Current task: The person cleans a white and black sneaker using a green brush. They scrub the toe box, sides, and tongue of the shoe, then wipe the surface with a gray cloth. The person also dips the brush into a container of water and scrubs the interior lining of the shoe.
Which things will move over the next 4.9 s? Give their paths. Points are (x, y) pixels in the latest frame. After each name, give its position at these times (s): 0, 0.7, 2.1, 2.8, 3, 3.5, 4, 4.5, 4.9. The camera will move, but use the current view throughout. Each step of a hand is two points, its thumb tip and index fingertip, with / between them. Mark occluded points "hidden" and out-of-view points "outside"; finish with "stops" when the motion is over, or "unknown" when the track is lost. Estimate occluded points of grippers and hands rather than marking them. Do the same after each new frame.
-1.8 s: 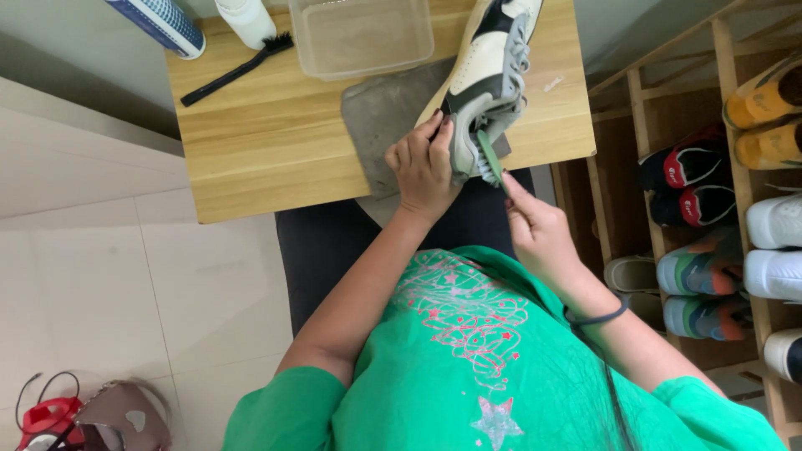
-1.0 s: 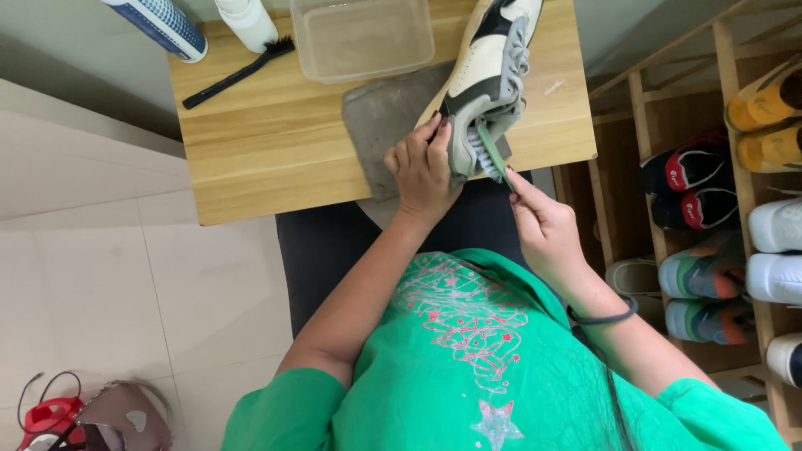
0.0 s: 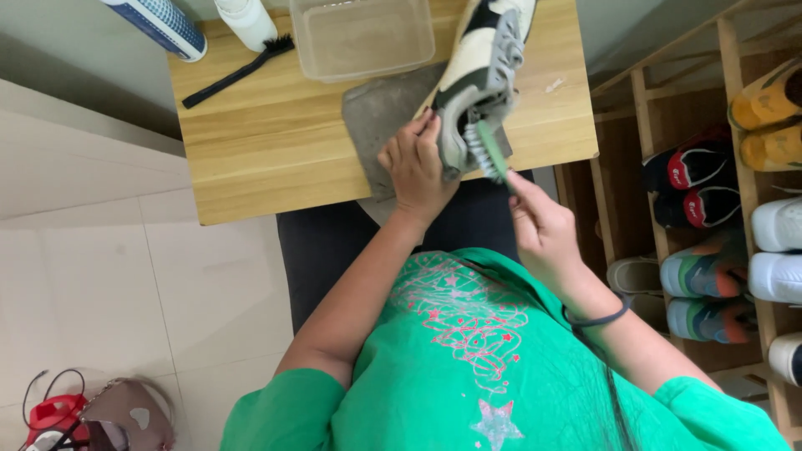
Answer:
green scrub brush: (500, 167) (484, 153) (481, 147) (493, 170) (506, 175) (526, 148) (492, 157) (506, 146) (486, 155)
left hand: (445, 135)/(441, 118) (450, 138)/(438, 118) (467, 140)/(431, 114) (451, 136)/(440, 117) (454, 144)/(434, 116) (484, 149)/(432, 113) (482, 159)/(434, 125) stops
right hand: (514, 199)/(502, 174) (492, 189)/(489, 170) (490, 172)/(486, 150) (497, 196)/(493, 181) (516, 197)/(513, 178) (530, 175)/(535, 152) (499, 180)/(493, 164) (517, 165)/(506, 158) (494, 179)/(489, 172)

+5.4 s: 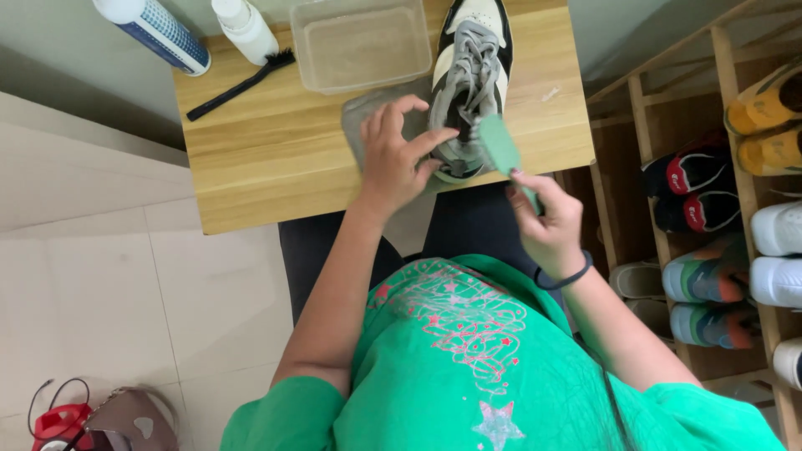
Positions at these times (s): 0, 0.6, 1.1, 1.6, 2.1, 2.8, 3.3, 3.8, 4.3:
white, black and gray sneaker: (470, 83) (487, 68) stops
green scrub brush: (510, 167) (536, 153) (557, 139) (564, 130) (572, 123) (569, 116) (563, 116) (565, 112) (571, 118)
left hand: (438, 162)/(452, 134) (495, 127)/(498, 140) (516, 127)/(511, 143) stops
right hand: (511, 190)/(511, 177) (538, 176)/(538, 165) (558, 161)/(556, 151) (567, 150)/(560, 142) (574, 145)/(567, 135) (572, 138)/(564, 127) (567, 139)/(560, 129) (570, 136)/(560, 132) (574, 138)/(565, 130)

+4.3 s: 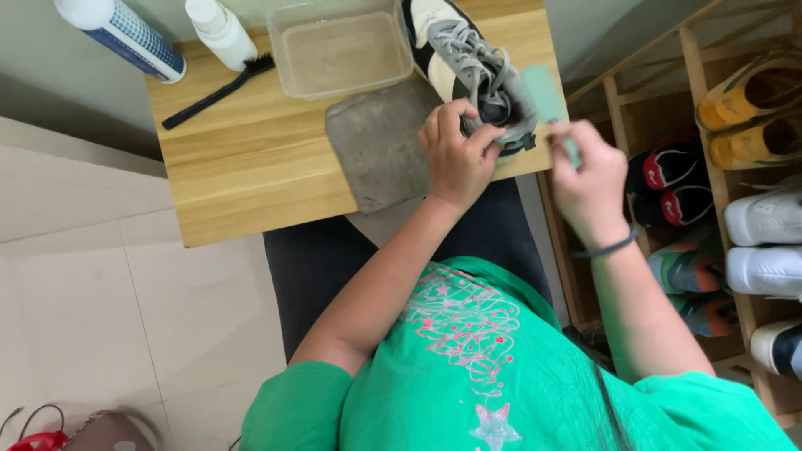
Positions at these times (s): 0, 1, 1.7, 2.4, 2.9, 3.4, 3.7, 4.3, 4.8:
green scrub brush: (553, 116) (526, 127) (537, 124) (547, 117) (572, 119) (569, 119) (555, 131) (552, 132) (562, 126)
right hand: (556, 137)/(547, 129) (534, 153)/(528, 140) (540, 145)/(534, 134) (553, 140)/(545, 133) (575, 140)/(570, 131) (571, 136)/(568, 131) (561, 150)/(559, 151) (560, 152)/(562, 156) (570, 146)/(566, 139)

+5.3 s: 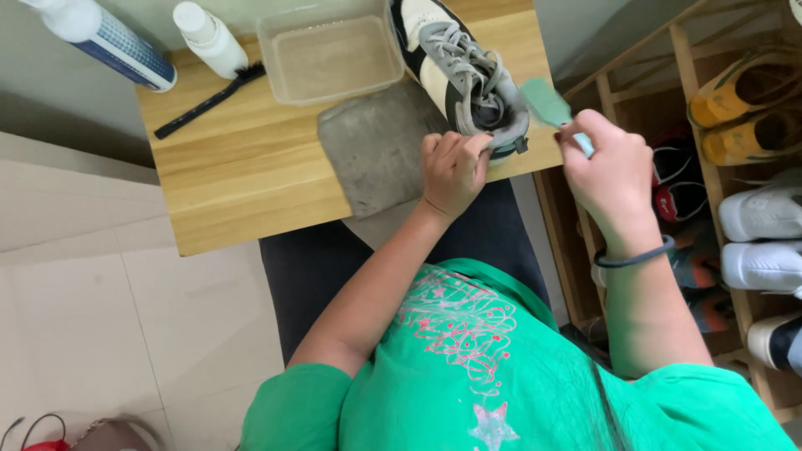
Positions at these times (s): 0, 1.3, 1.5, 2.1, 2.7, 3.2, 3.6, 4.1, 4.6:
green scrub brush: (561, 119) (549, 121) (550, 130) (566, 114) (569, 115) (579, 118) (549, 128) (585, 99) (547, 107)
right hand: (565, 138)/(561, 134) (553, 140)/(548, 134) (558, 146)/(557, 151) (573, 133)/(571, 136) (572, 138)/(574, 138) (588, 136)/(586, 140) (569, 144)/(560, 145) (603, 109)/(597, 115) (558, 118)/(559, 117)

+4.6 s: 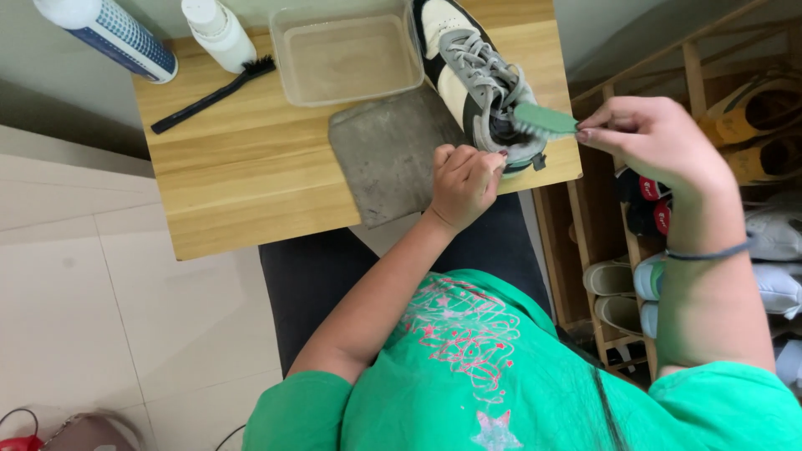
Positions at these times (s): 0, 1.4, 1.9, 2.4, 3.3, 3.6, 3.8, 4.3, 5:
green scrub brush: (569, 125) (566, 92) (595, 138) (558, 126) (579, 129) (572, 129) (581, 130) (583, 128) (556, 121)
right hand: (579, 137)/(580, 136) (575, 85)/(587, 79) (600, 127)/(605, 145) (567, 100)/(569, 108) (585, 112)/(595, 139) (571, 119)/(580, 132) (592, 111)/(604, 142) (601, 110)/(603, 137) (569, 101)/(576, 121)

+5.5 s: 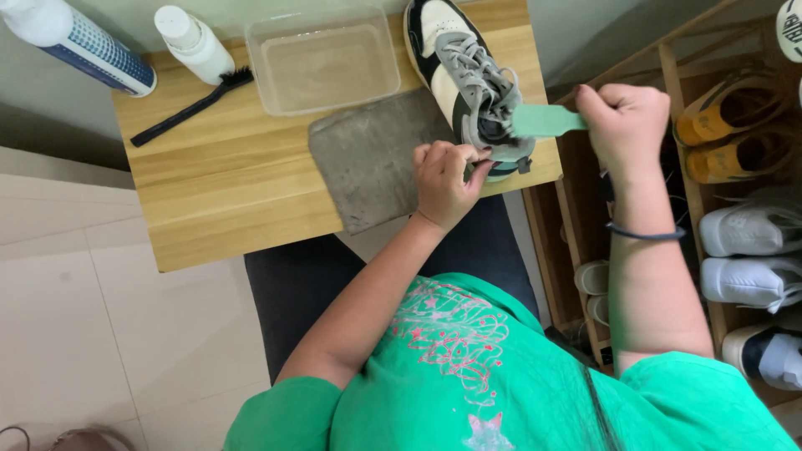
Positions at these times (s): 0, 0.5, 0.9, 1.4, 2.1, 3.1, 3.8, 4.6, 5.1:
green scrub brush: (568, 120) (561, 160) (555, 150) (553, 156) (543, 150) (573, 134) (479, 147) (334, 166) (328, 169)
left hand: (492, 160)/(475, 161) (491, 151)/(493, 143) (487, 149)/(484, 138) (486, 150)/(480, 136) (484, 154)/(478, 136) (487, 150)/(483, 135) (504, 160)/(524, 157) (369, 176)/(391, 166) (361, 174)/(383, 164)
right hand: (576, 97)/(587, 132) (566, 159)/(571, 161) (561, 149)/(577, 151) (560, 151)/(569, 154) (547, 147)/(557, 148) (582, 134)/(579, 139) unknown

